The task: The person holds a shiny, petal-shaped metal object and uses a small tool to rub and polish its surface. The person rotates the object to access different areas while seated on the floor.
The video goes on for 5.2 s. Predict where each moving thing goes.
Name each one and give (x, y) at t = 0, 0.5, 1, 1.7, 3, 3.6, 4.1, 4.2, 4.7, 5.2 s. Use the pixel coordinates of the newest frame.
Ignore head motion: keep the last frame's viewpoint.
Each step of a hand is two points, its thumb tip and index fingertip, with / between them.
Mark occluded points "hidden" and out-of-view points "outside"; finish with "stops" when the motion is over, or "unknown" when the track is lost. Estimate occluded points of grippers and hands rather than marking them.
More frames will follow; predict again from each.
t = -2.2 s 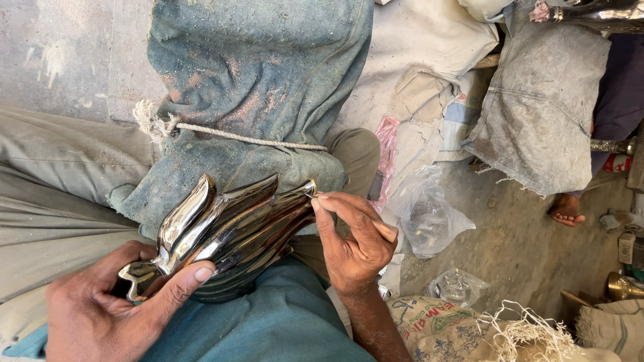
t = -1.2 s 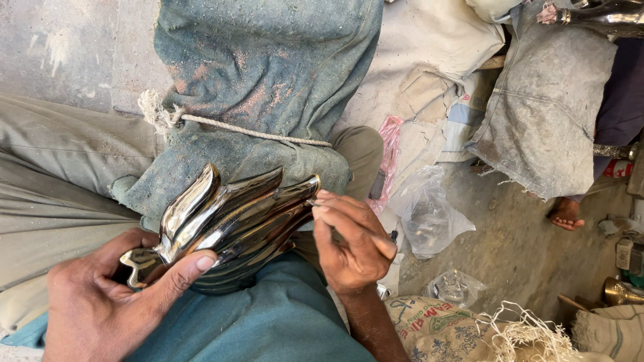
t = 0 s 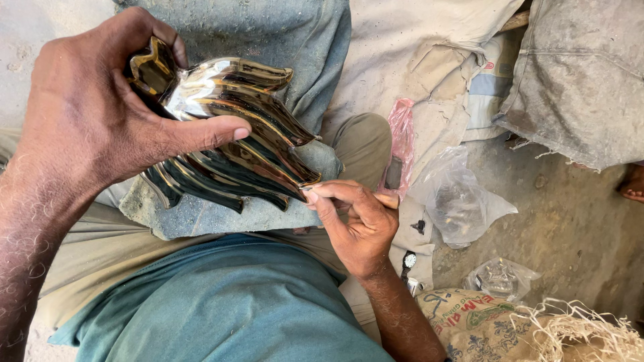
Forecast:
shiny petal-shaped metal ornament: (223, 121) (213, 139) (218, 117) (220, 137) (226, 249) stops
small wooden-handled polishing tool: (352, 196) (350, 195) (350, 194) (346, 190) (348, 200) (344, 196) (343, 201) (344, 201) (341, 202) (338, 203)
left hand: (229, 132)/(167, 65) (218, 126)/(160, 57) (227, 126)/(162, 61) (225, 127)/(161, 53) (189, 283)/(189, 278) stops
right hand: (317, 196)/(320, 187) (318, 203)/(321, 196) (311, 193)/(317, 185) (307, 190)/(313, 182) (322, 198)/(328, 190) (312, 188)/(317, 180) (309, 198)/(316, 189) (308, 198)/(315, 191) (307, 200)/(315, 189) (301, 201)/(308, 191)

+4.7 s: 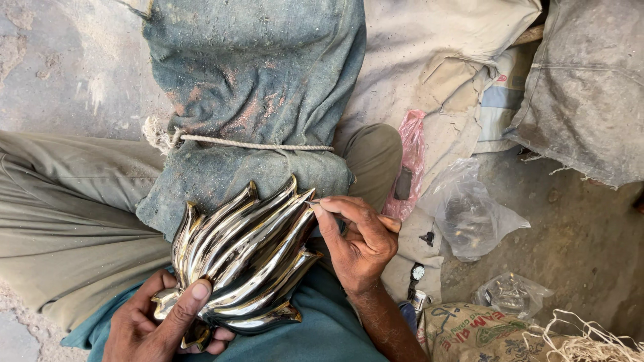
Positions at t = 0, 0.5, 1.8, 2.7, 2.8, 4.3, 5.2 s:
shiny petal-shaped metal ornament: (240, 259) (240, 259) (232, 254) (228, 170) (229, 173) stops
small wooden-handled polishing tool: (352, 213) (349, 214) (359, 218) (359, 207) (361, 209) (356, 212) (356, 254)
left hand: (200, 286)/(202, 286) (202, 287)/(203, 285) (191, 272)/(186, 272) (192, 144)/(170, 138) (193, 144)/(171, 138) (195, 139)/(170, 135) (191, 138)/(159, 132)
right hand: (319, 211)/(327, 200) (314, 211)/(320, 202) (330, 214)/(335, 212) (324, 212)/(328, 204) (324, 212)/(329, 206) (319, 216)/(327, 211) (323, 241)/(331, 239)

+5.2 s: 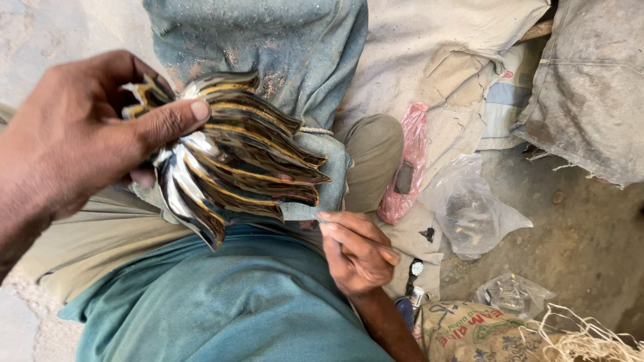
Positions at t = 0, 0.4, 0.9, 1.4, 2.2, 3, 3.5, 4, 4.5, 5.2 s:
shiny petal-shaped metal ornament: (226, 154) (228, 171) (231, 165) (230, 162) (232, 165) (234, 194) (304, 210) (298, 202) stops
small wooden-handled polishing tool: (356, 237) (332, 220) (329, 214) (328, 213) (329, 216) (362, 222) (372, 177) (376, 171) (389, 158) (381, 167)
left hand: (193, 114)/(164, 110) (184, 143)/(161, 143) (182, 146)/(165, 138) (182, 141)/(167, 136) (185, 143)/(170, 139) (168, 185)/(169, 197) (262, 299)/(264, 282) (329, 119)/(317, 123) (317, 125)/(310, 126) (316, 126)/(309, 131)
right hand: (323, 224)/(331, 221) (305, 225)/(310, 210) (299, 218)/(302, 211) (297, 216)/(297, 207) (295, 217)/(300, 209) (336, 221)/(345, 215) (378, 176)/(379, 169) (373, 173)/(378, 162) (363, 164)/(377, 146) (350, 172)/(356, 165)

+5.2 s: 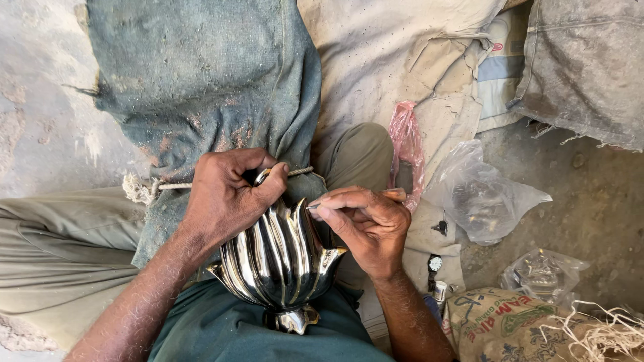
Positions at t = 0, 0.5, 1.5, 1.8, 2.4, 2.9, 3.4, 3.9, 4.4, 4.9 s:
small wooden-handled polishing tool: (355, 201) (366, 217) (357, 221) (352, 223) (345, 224) (328, 243) (348, 230) (353, 213) (354, 201) (359, 207)
left hand: (282, 171)/(278, 174) (283, 166)/(277, 174) (277, 168)/(266, 177) (276, 169)/(263, 180) (271, 168)/(259, 179) (271, 169)/(260, 178) (270, 169)/(260, 179) (271, 169)/(264, 178) (277, 168)/(267, 177) (277, 166)/(267, 173)
right hand: (325, 211)/(329, 205) (338, 236)/(343, 227) (324, 215)/(334, 204) (320, 213)/(328, 202) (313, 212)/(320, 201) (298, 222)/(296, 214) (316, 217)/(320, 211) (326, 212)/(329, 206) (319, 209)/(327, 201) (331, 220)/(335, 212)

